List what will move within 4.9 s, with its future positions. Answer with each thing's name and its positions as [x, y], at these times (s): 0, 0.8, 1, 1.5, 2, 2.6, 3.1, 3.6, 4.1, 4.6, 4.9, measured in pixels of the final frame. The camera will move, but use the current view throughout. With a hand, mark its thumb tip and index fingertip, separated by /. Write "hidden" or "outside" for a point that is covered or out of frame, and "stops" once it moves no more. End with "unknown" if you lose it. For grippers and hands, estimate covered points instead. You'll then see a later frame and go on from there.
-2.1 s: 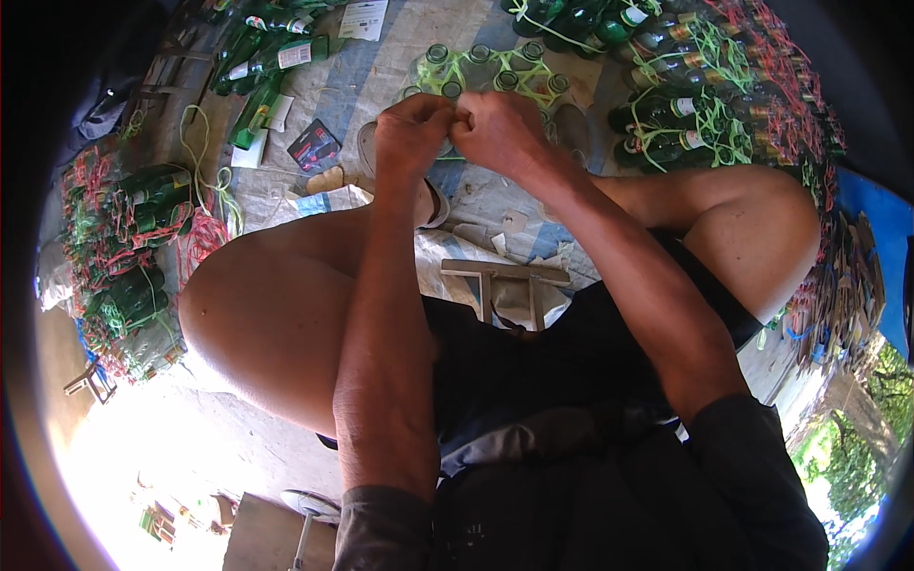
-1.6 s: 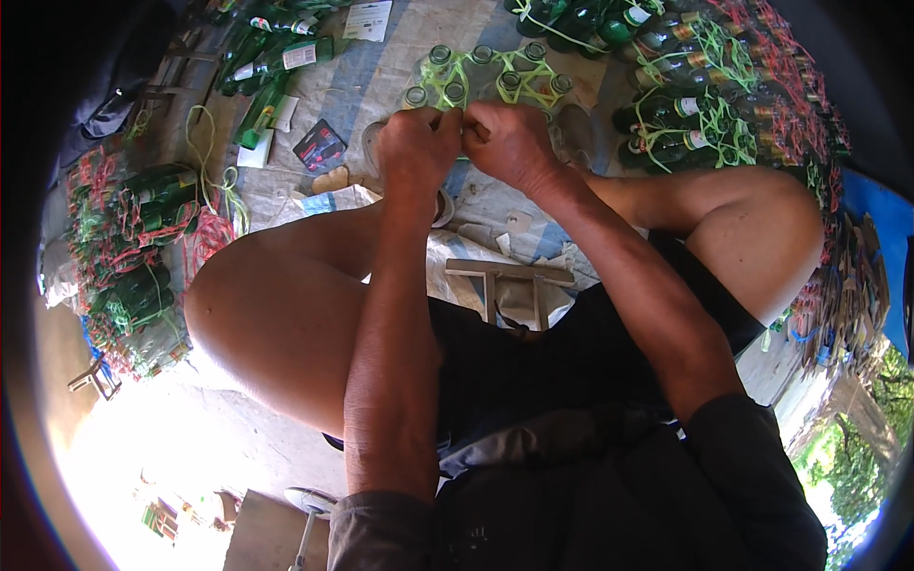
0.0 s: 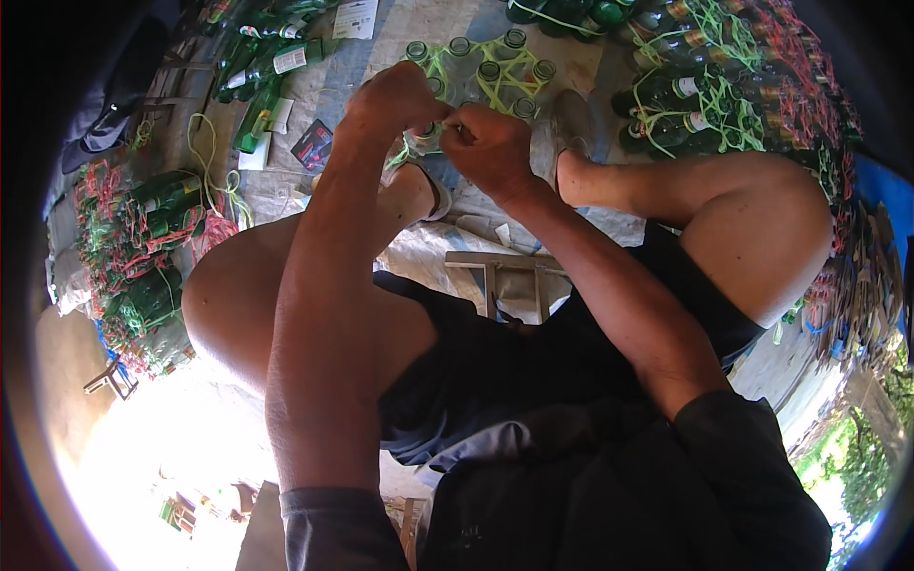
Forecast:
left hand: [444, 119]/[415, 127] [433, 111]/[424, 114] [434, 112]/[424, 117] [438, 122]/[427, 131] [434, 123]/[431, 131] [432, 122]/[420, 125] [431, 127]/[422, 126] [431, 128]/[425, 123] [442, 123]/[436, 110] [439, 122]/[441, 125] [442, 121]/[451, 130]
right hand: [450, 127]/[453, 124] [458, 119]/[453, 112] [463, 108]/[457, 98] [460, 118]/[450, 107] [460, 114]/[451, 101] [453, 122]/[451, 113] stops

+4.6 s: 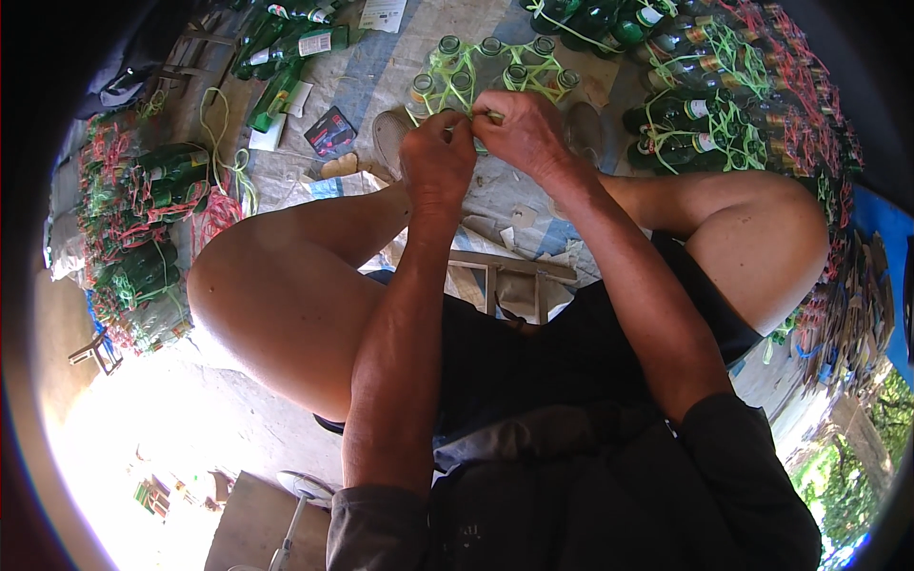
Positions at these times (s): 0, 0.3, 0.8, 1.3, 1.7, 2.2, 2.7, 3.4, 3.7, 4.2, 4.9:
left hand: [464, 119]/[465, 122] [467, 118]/[474, 128] [469, 120]/[472, 119] [468, 118]/[465, 114] [468, 120]/[465, 119] [469, 125]/[466, 126] [469, 124]/[465, 125] [473, 126]/[471, 127] [469, 129]/[470, 129] [470, 132]/[471, 133] [475, 137]/[479, 140]
right hand: [478, 117]/[478, 116] [478, 117]/[478, 116] [483, 121]/[475, 116] [485, 117]/[474, 113] [485, 113]/[475, 110] [484, 107]/[474, 104] [482, 108]/[480, 109] [483, 109]/[481, 109] [483, 107]/[482, 104] [485, 104]/[481, 100] [495, 87]/[483, 86]

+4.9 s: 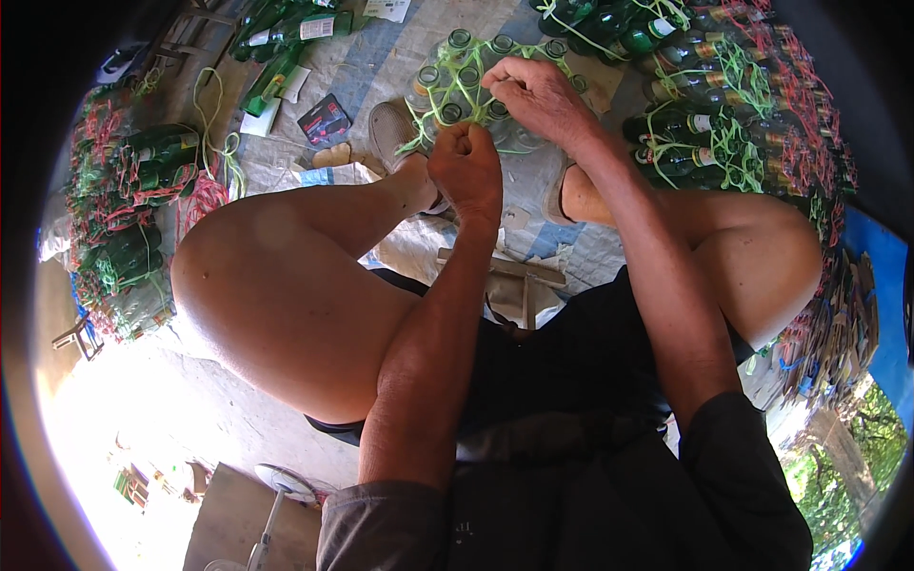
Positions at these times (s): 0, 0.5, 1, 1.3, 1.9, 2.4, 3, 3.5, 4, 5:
right hand: [499, 86]/[486, 84] [492, 88]/[486, 86] [493, 96]/[483, 92] [489, 111]/[483, 103] [485, 106]/[486, 107] [497, 122]/[494, 120] [496, 123]/[493, 119] [486, 132]/[488, 133] [481, 129]/[483, 128] [486, 133]/[494, 135]

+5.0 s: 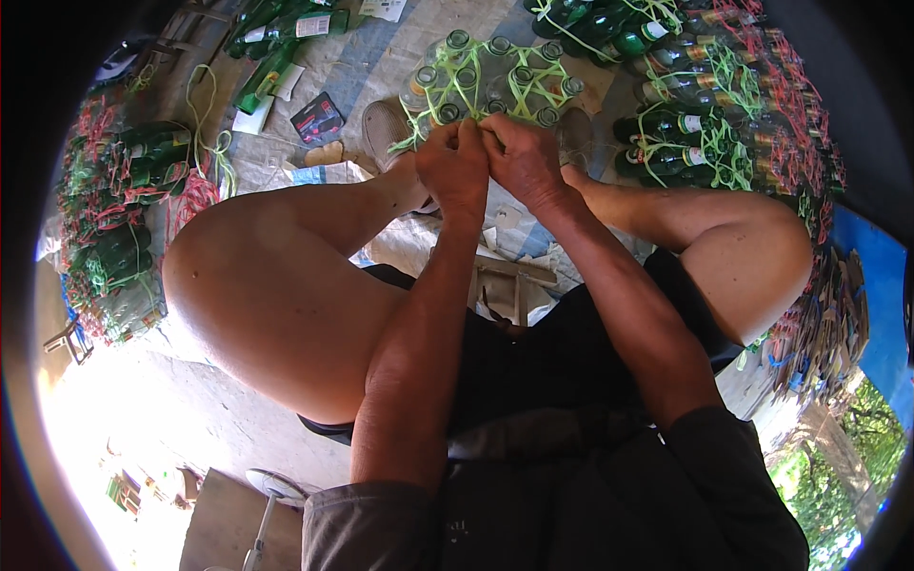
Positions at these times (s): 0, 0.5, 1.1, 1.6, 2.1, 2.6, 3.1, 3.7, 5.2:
left hand: [467, 122]/[466, 128] [470, 119]/[475, 123] [473, 123]/[474, 126] [473, 125]/[480, 127] [466, 132]/[475, 139] [471, 127]/[480, 144] [478, 131]/[477, 130] [471, 133]/[466, 133] [472, 133]/[461, 136]
right hand: [483, 131]/[491, 133] [483, 132]/[488, 135] [485, 132]/[486, 130] [488, 135]/[487, 131] [498, 108]/[492, 102] [493, 96]/[493, 99] [491, 100]/[490, 100] stops

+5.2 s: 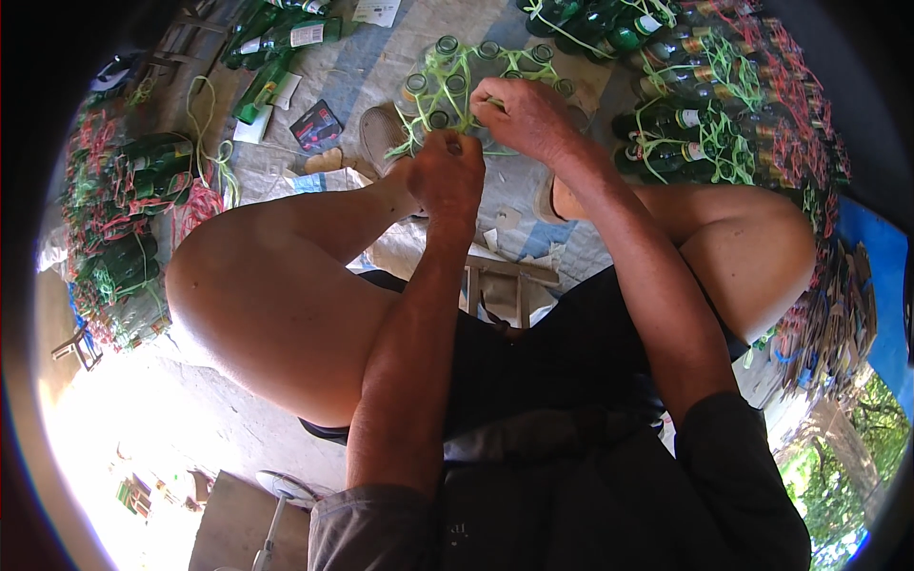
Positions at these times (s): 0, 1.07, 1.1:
right hand: [478, 104]/[481, 103] [522, 124]/[521, 117] [528, 122]/[527, 118]

